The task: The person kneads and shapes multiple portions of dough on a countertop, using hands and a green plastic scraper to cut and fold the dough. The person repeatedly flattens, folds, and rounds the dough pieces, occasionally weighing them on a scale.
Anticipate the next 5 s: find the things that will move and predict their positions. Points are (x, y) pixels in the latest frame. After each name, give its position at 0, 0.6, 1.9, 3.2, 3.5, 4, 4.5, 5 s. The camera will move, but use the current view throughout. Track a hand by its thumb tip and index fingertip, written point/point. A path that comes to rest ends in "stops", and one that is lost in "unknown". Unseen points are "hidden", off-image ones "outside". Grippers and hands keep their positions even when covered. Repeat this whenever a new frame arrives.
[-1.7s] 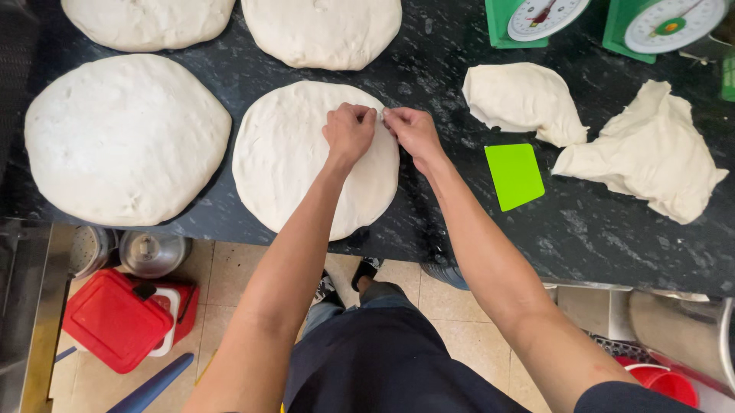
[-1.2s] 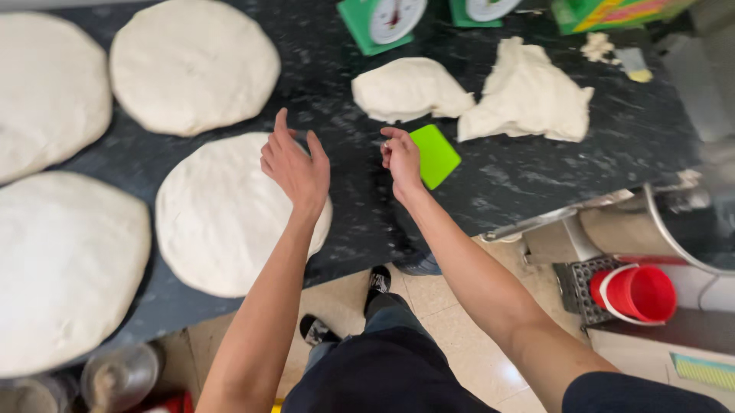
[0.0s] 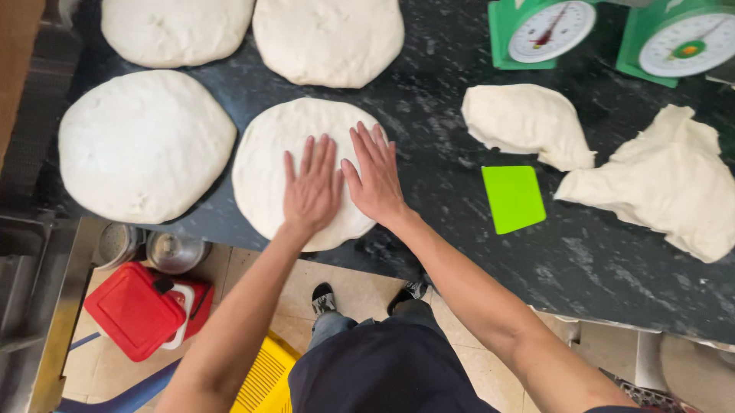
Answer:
green plastic dough scraper: (513, 197) (513, 197) (513, 197) (513, 223) (626, 209) (670, 134) (602, 198) (638, 157)
large lump of white dough: (664, 181) (664, 181) (664, 181) (664, 181) (664, 181) (664, 181) (649, 196) (636, 190)
left hand: (340, 172)/(329, 136) (325, 155)/(317, 118) (286, 162)/(272, 126) (510, 232)/(480, 205) (565, 220)/(533, 202) (622, 211)/(577, 206) (643, 205)/(595, 215) (603, 209)/(582, 209)
right hand: (348, 158)/(357, 130) (340, 143)/(354, 114) (285, 135)/(300, 104) (518, 233)/(530, 213) (645, 214)/(636, 202) (702, 141)/(701, 126) (625, 184)/(613, 184) (662, 159)/(655, 151)

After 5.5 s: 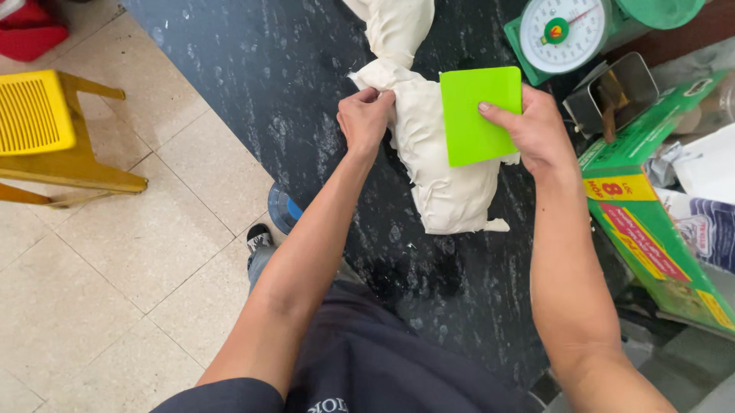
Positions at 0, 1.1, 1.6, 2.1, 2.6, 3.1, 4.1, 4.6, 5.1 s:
green plastic dough scraper: (480, 115) (495, 120) (497, 125) (475, 88) (436, 133) (559, 62) (516, 77) (544, 115) (574, 186)
large lump of white dough: (442, 166) (453, 149) (453, 149) (478, 153) (487, 183) (481, 161) (449, 187) (436, 189) (419, 191)
left hand: (389, 93)/(382, 93) (399, 115)/(385, 105) (447, 144)/(428, 138) (477, 139)/(437, 130) (484, 161)/(465, 163) (530, 123)/(490, 93) (516, 119)/(487, 111) (507, 132)/(488, 109) (524, 153)/(503, 135)
right hand: (480, 106)/(478, 91) (499, 165)/(498, 169) (530, 133)/(562, 112) (498, 96)/(499, 83) (463, 142)/(456, 132) (574, 61)/(593, 55) (528, 76)/(540, 64) (564, 107)/(572, 101) (611, 177)/(623, 173)

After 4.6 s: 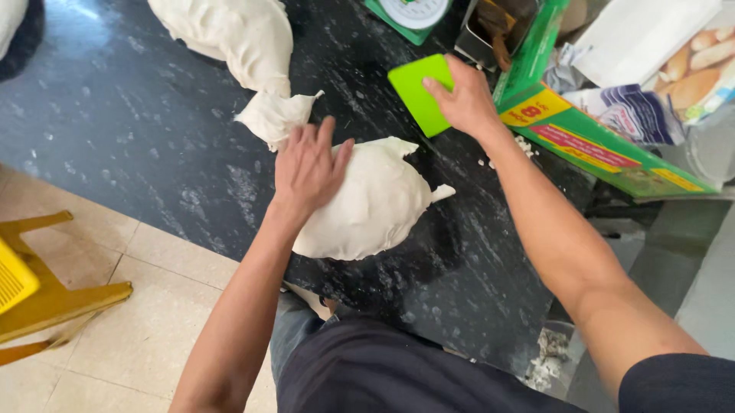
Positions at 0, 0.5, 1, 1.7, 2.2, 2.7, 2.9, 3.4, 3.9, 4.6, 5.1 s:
green plastic dough scraper: (423, 93) (486, 148) (362, 189) (458, 225) stops
large lump of white dough: (362, 201) (347, 211) (319, 242) (326, 210) (306, 143) outside outside outside outside outside outside
left hand: (356, 141)/(338, 122) (377, 158)/(364, 141) (356, 223)/(352, 193) (269, 211)/(253, 171) (187, 77)/(208, 48) outside outside outside outside outside outside
right hand: (413, 88)/(422, 78) (492, 138)/(504, 129) (368, 204)/(364, 192) (346, 221)/(371, 197) (339, 149)/(304, 119) outside outside outside outside outside outside

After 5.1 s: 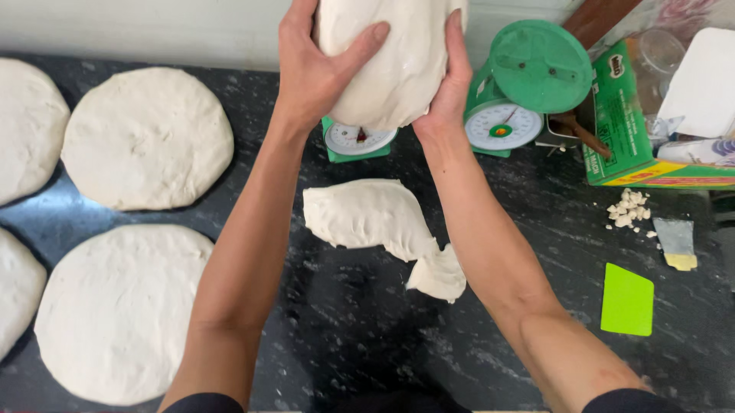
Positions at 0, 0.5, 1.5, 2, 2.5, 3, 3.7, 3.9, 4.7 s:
green plastic dough scraper: (627, 299) (627, 299) (630, 293) (466, 299) (465, 324) (537, 311) stops
large lump of white dough: (385, 55) (322, 324) (342, 354) (342, 354) (342, 354) (342, 354) (320, 350) (319, 351) (321, 360)
tiny scrap of white dough: hidden hidden hidden hidden (466, 355) (441, 374) stops
left hand: (382, 35)/outside (310, 364)/(259, 338) (449, 332)/(446, 312) (453, 329)/(444, 308) (472, 362)/(459, 342) outside (341, 399)/(331, 395) (342, 381)/(337, 376) (340, 381)/(340, 369)
right hand: (460, 19)/(422, 0) (355, 320)/(348, 276) (621, 314)/(650, 295) (486, 328)/(498, 320) (487, 342)/(490, 326) (516, 361)/(520, 344) (360, 394)/(356, 381) (357, 396)/(355, 383) (355, 381)/(355, 375)

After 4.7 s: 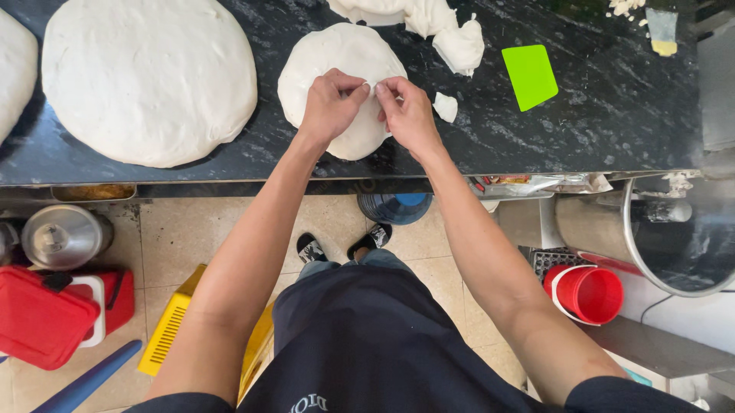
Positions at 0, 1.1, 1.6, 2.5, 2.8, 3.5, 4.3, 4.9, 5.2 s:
large lump of white dough: (342, 89) (346, 102) (357, 100) (355, 104) (344, 101) (348, 114) (332, 113) stops
tiny scrap of white dough: (446, 108) (446, 108) (446, 108) (446, 108) (432, 142) hidden hidden hidden hidden
left hand: (365, 88)/(363, 86) (388, 86)/(376, 79) (392, 77)/(387, 73) (305, 30)/(302, 18) (318, 45)/(301, 49) (340, 56)/(342, 71) (303, 72)/(298, 65) (314, 55)/(314, 51) (311, 59)/(313, 55)
right hand: (380, 85)/(376, 92) (431, 75)/(424, 64) (400, 75)/(395, 69) (456, 90)/(458, 79) (422, 129)/(423, 121) (366, 32)/(361, 46) (356, 37)/(361, 69) (320, 58)/(322, 44) (345, 27)/(345, 23)

